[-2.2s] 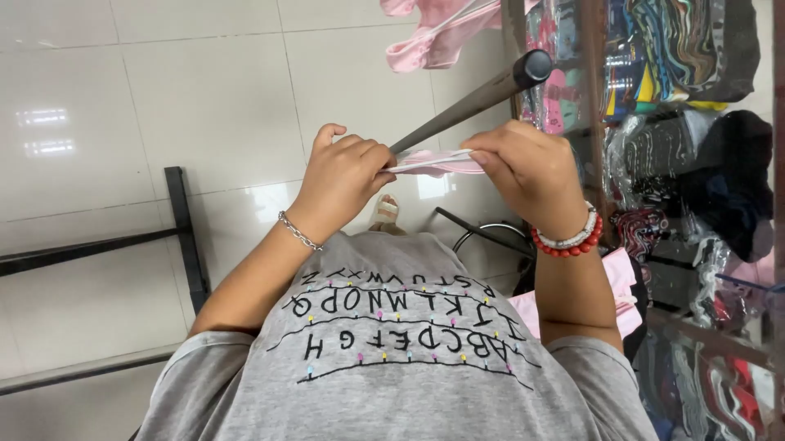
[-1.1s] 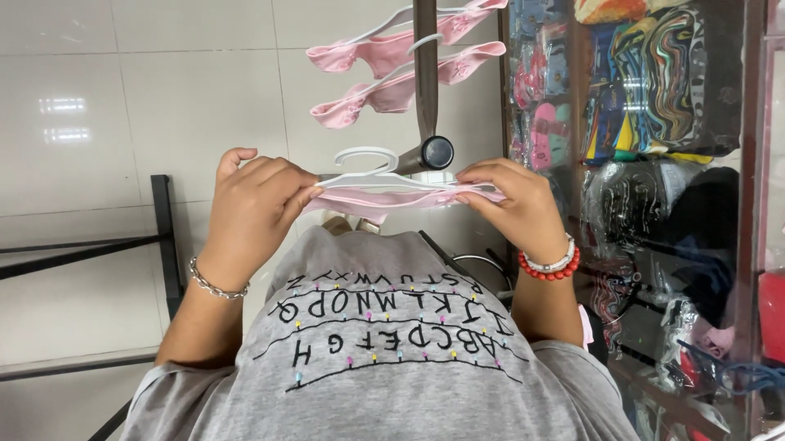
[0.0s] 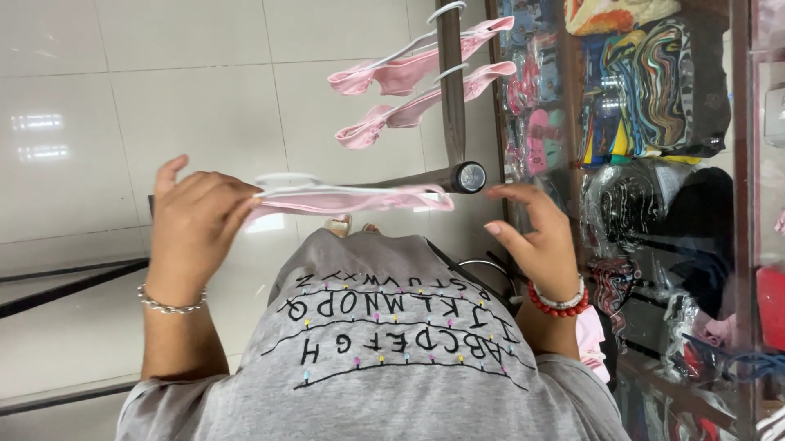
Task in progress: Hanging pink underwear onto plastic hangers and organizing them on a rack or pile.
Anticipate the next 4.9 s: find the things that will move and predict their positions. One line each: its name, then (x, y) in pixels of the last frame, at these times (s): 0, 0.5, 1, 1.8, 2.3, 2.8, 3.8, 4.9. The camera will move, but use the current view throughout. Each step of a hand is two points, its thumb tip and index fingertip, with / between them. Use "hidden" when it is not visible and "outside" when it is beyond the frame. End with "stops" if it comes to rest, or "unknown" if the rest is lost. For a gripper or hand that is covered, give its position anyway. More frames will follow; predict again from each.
pink underwear on white hanger: (334, 198) (270, 25) (410, 28) (399, 29) (394, 33) (386, 28) hidden hidden
left hand: (262, 196)/(255, 199) (213, 34)/(215, 39) outside (376, 2)/(372, 10) outside outside (609, 395)/(605, 378) (546, 371)/(546, 369)
right hand: (488, 220)/(495, 191) (493, 216)/(492, 201) (503, 286)/(504, 271) (486, 280)/(488, 264) (486, 282)/(489, 263) (472, 283)/(476, 260) outside outside

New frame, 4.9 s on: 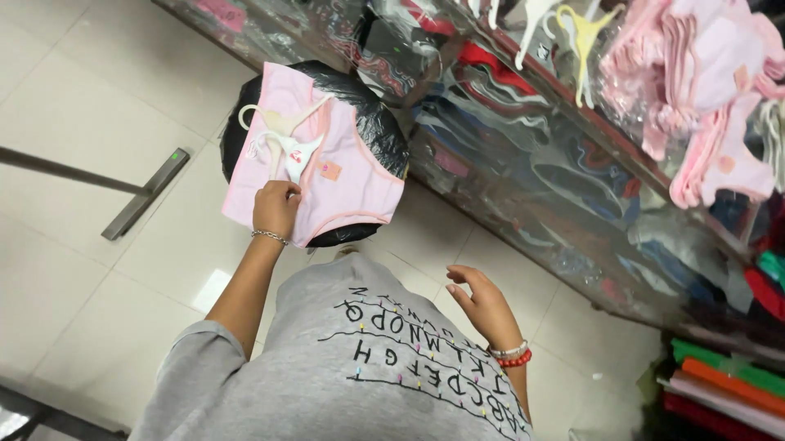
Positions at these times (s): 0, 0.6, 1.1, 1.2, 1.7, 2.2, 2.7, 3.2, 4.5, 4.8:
white hanger with red 4 sticker: (296, 154) (309, 192) (309, 192) (310, 192) (312, 195) stops
pink underwear with orange trim: (346, 179) (346, 179) (346, 179) (331, 239) stops
left hand: (299, 196)/(298, 192) (278, 216)/(284, 213) (267, 233)/(262, 220) (268, 231)/(264, 221) (263, 225)/(268, 221) (270, 227)/(271, 224) stops
right hand: (450, 288)/(447, 270) (376, 310)/(372, 293) (337, 192)/(333, 179) (329, 191)/(325, 180) (332, 200)/(328, 189) (333, 201)/(331, 191) (333, 199)/(328, 189) (362, 201)/(354, 191) (363, 201)/(364, 195) (364, 199)/(365, 194)

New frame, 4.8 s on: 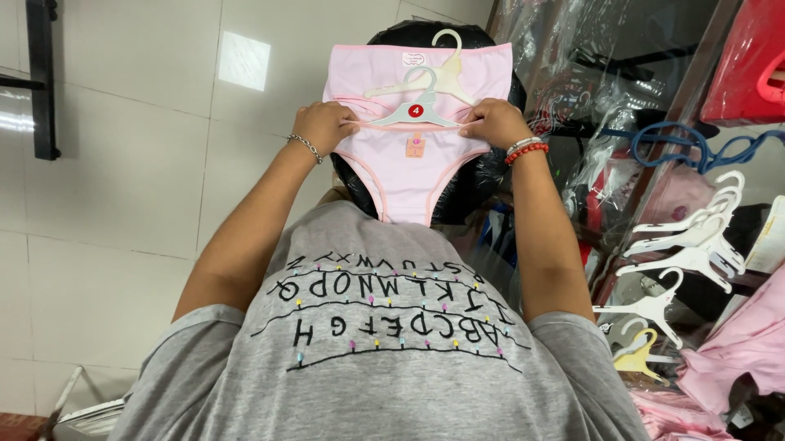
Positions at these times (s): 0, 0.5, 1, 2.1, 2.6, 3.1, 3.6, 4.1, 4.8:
right hand: (462, 134)/(464, 127) (486, 129)/(486, 104) outside outside (778, 118)/(760, 124) unknown

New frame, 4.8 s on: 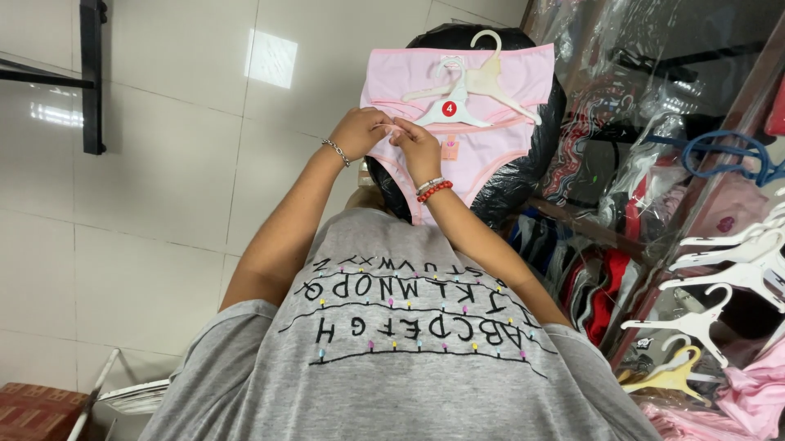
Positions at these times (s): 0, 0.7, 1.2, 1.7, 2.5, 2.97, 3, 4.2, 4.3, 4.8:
pink underwear with orange trim: (451, 167) (434, 175) (436, 172) (436, 172) (436, 174) (436, 174) (436, 174) (446, 165) stops
red tape dispenser: (776, 110) (776, 110) (776, 110) (776, 110) (776, 110) (776, 110) (776, 110) (776, 110) (776, 110) outside
right hand: (396, 134)/(396, 118) (403, 134)/(405, 107) (401, 134)/(395, 105) (399, 132)/(403, 118) (399, 129)/(398, 124) (399, 130)/(398, 125) (399, 130)/(398, 125) outside outside outside

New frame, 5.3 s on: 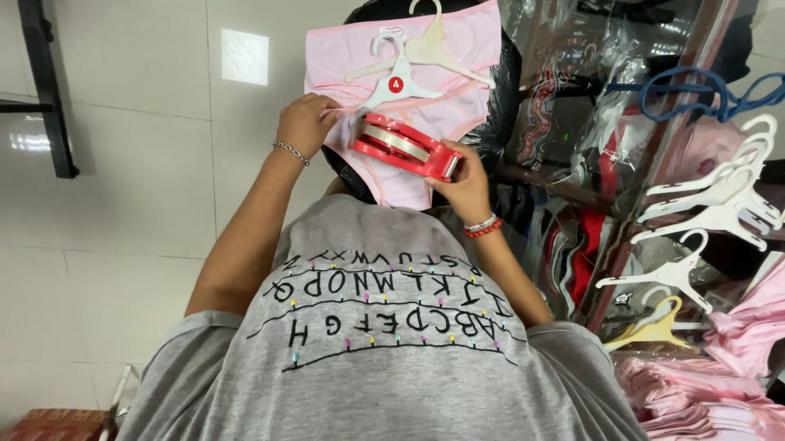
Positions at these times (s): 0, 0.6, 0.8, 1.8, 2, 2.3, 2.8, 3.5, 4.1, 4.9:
white hanger with red 4 sticker: (395, 85) (396, 83) (396, 83) (396, 83) (396, 83) (396, 83) (396, 83) (396, 83) (390, 84) (381, 93)
pink underwear with orange trim: (423, 125) (437, 124) (437, 124) (437, 124) (437, 124) (437, 124) (437, 124) (437, 124) (382, 146) (379, 152)
red tape dispenser: (402, 146) (398, 147) (399, 147) (401, 147) (401, 147) (403, 148) (405, 149) (746, 35) (760, 28) (760, 28)
left hand: (338, 114)/(338, 110) (390, 177)/(399, 158) (381, 164)/(404, 151) (402, 176)/(422, 167) (402, 175)/(421, 166) (402, 173)/(419, 164) (381, 163)/(402, 154) (328, 121)/(335, 107) (342, 125)/(338, 113) (333, 118)/(337, 113)
right hand: (424, 180)/(450, 147) (427, 173)/(426, 167) (431, 173)/(429, 169) (434, 175)/(443, 177) (434, 173)/(443, 175) (441, 183)/(443, 177) (416, 197)/(449, 136) (698, 65)/outside (587, 49)/(610, 20) (385, 72)/(409, 15)

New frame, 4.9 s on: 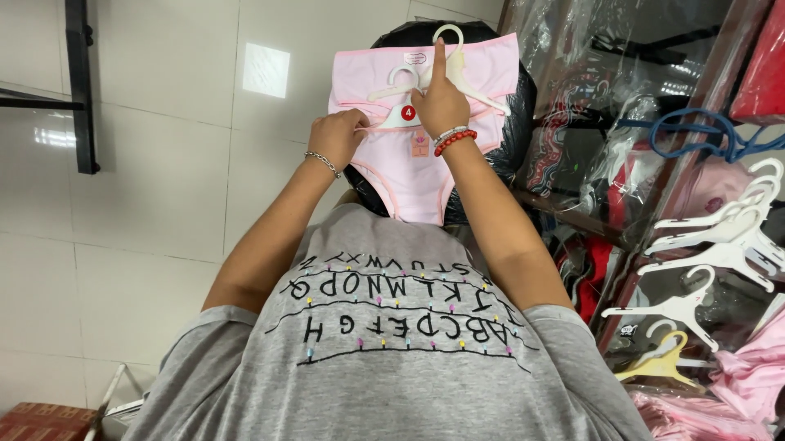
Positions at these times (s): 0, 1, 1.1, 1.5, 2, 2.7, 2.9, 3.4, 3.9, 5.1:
white hanger with red 4 sticker: (408, 113) (420, 109) (423, 110) (426, 112) (422, 112) (422, 108) (420, 107) (417, 108) (414, 107) (411, 109)
pink underwear with orange trim: (415, 165) (414, 171) (413, 174) (417, 171) (428, 166) (445, 161) (448, 157) (458, 158) (455, 168) (465, 163)
left hand: (360, 132)/(364, 128) (359, 130)/(362, 131) (358, 129)/(361, 132) (358, 130)/(361, 131) (368, 130)/(370, 124) (370, 126)/(368, 132) (369, 128)/(368, 133) (364, 129)/(362, 131) (455, 120)/(457, 123) (457, 115)/(453, 128)
right hand: (413, 94)/(440, 43) (437, 88)/(468, 47) (440, 89)/(472, 49) (443, 93)/(476, 55) (439, 94)/(469, 52) (475, 127)/(464, 89) (477, 127)/(471, 83) (476, 128)/(480, 84) (477, 130)/(490, 80) (477, 123)/(506, 71)

